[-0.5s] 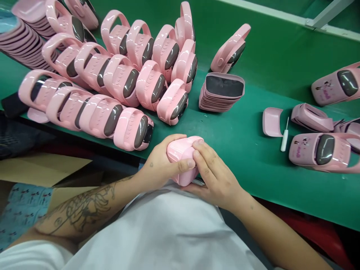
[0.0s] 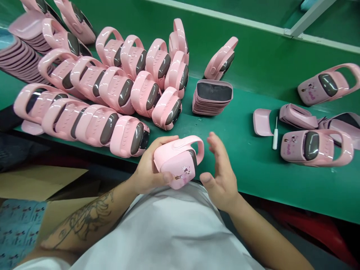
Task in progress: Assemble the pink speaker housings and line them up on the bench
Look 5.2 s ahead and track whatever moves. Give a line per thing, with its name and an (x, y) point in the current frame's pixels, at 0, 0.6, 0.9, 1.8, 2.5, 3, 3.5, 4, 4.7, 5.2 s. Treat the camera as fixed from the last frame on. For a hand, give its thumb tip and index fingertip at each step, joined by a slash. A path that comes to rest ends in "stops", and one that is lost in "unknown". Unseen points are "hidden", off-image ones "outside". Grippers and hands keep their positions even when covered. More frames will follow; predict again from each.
pink speaker housing with handle: (178, 161) (195, 157) (197, 162) (195, 163) (194, 162) (197, 162) (199, 165) (203, 167) (202, 170) (200, 166)
left hand: (177, 177)/(178, 139) (201, 182)/(195, 140) (197, 176)/(198, 143) (198, 184)/(195, 146) (201, 183)/(193, 144) (198, 179)/(194, 146) (198, 181)/(192, 150) (195, 189)/(194, 144) (207, 197)/(203, 145) (204, 194)/(199, 141)
right hand: (195, 182)/(208, 137) (193, 173)/(211, 158) (197, 175)/(204, 155) (188, 180)/(210, 167) (191, 180)/(212, 168) (193, 178)/(214, 170) (194, 184)/(215, 171) (198, 181)/(212, 158) (196, 184)/(197, 154) (202, 186)/(209, 149)

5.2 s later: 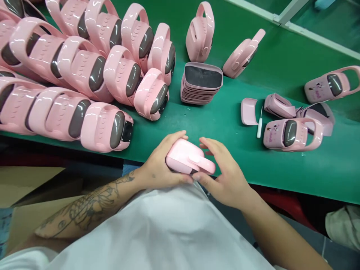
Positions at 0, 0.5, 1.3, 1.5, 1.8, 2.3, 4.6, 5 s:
pink speaker housing with handle: (188, 158) (192, 139) (194, 148) (196, 144) (197, 142) (204, 148) hidden outside
left hand: (193, 186)/(187, 133) (170, 132)/(185, 128) (191, 161)/(197, 129) (198, 161)/(199, 133) (199, 161)/(200, 132) (195, 161)/(214, 128) unknown
right hand: (190, 178)/(197, 140) (194, 167)/(199, 134) (193, 166)/(197, 129) (193, 161)/(197, 129) (195, 159)/(196, 132) (203, 165)/(206, 132) unknown

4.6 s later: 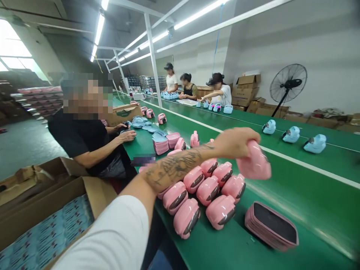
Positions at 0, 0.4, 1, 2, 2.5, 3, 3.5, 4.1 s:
pink speaker housing with handle: hidden hidden (208, 250) (221, 245) (216, 243) (211, 238) (222, 252) outside
pink speaker housing with handle: (254, 160) (169, 150) (143, 148) (166, 146) stops
pink cover panel with black lining: (274, 223) (274, 223) (274, 223) (274, 223) (274, 223) (271, 217) (290, 255) outside
left hand: (248, 146)/(255, 147) (170, 139)/(172, 138) (140, 140)/(144, 139) (176, 201)/(185, 189) (211, 257)/(212, 227) (207, 252)/(214, 235) outside/(224, 243) (234, 264)/(246, 264)

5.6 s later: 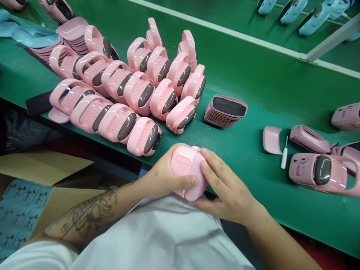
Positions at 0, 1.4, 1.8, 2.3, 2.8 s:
pink speaker housing with handle: (187, 172) (192, 166) (190, 171) (190, 171) (195, 164)
pink cover panel with black lining: (196, 178) (198, 172) (195, 181) (195, 180) (201, 169)
left hand: (202, 183)/(197, 152) (205, 164)/(195, 146) (204, 174)/(194, 148) (203, 165)/(194, 149) (204, 150)/(200, 146)
right hand: (191, 194)/(200, 160) (188, 194)/(204, 155) (187, 198)/(203, 169) (188, 198)/(202, 159) (191, 193)/(210, 148)

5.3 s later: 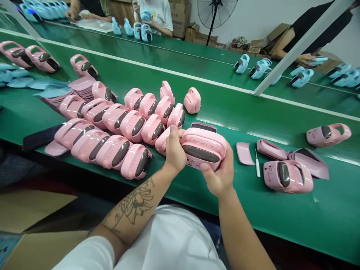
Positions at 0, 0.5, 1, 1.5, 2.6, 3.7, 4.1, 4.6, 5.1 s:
pink speaker housing with handle: (202, 148) (240, 110) (249, 121) stops
pink speaker housing with handle: (192, 100) (192, 100) (192, 100) (198, 102) (183, 182) (179, 189) (181, 187) stops
pink cover panel with black lining: (198, 163) (232, 113) (242, 125) stops
pink cover panel with black lining: (204, 127) (204, 127) (206, 132) (214, 121) (208, 157) (193, 192) (188, 188) (187, 194) (188, 190)
left hand: (171, 122)/(194, 136) (196, 144)/(197, 127) (203, 140)/(204, 139) (201, 102)/(195, 89) (177, 155)/(198, 174) (183, 181)/(191, 173) (185, 179)/(192, 175) (187, 194)/(189, 170) (191, 188)/(190, 170)
right hand: (202, 165)/(214, 142) (238, 106)/(245, 106) (212, 129)/(210, 129) (225, 120)/(223, 123) (224, 163)/(219, 155) (182, 222)/(199, 173) (180, 212)/(191, 171) (182, 217)/(192, 178) (183, 215)/(192, 176)

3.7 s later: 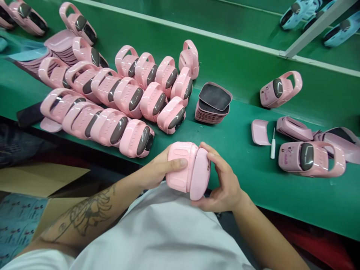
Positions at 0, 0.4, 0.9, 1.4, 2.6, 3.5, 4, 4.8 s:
pink speaker housing with handle: (183, 167) (185, 166) (186, 169) (186, 167) (187, 167) (186, 156) (190, 146) (206, 150)
pink cover panel with black lining: (200, 174) (194, 167) (193, 173) (194, 170) (193, 172) (195, 160) (197, 151) (207, 163)
left hand: (188, 161)/(198, 152) (191, 159)/(199, 153) (193, 175)/(195, 148) (198, 168)/(196, 148) (202, 168)/(191, 146) (197, 146)/(193, 143) (188, 160)/(183, 127) (200, 159)/(200, 133)
right hand: (187, 200)/(209, 152) (185, 190)/(199, 150) (186, 195)/(200, 158) (187, 192)/(199, 156) (185, 191)/(198, 157) (187, 183)/(197, 137) (220, 154)/(195, 142) (215, 168)/(211, 140)

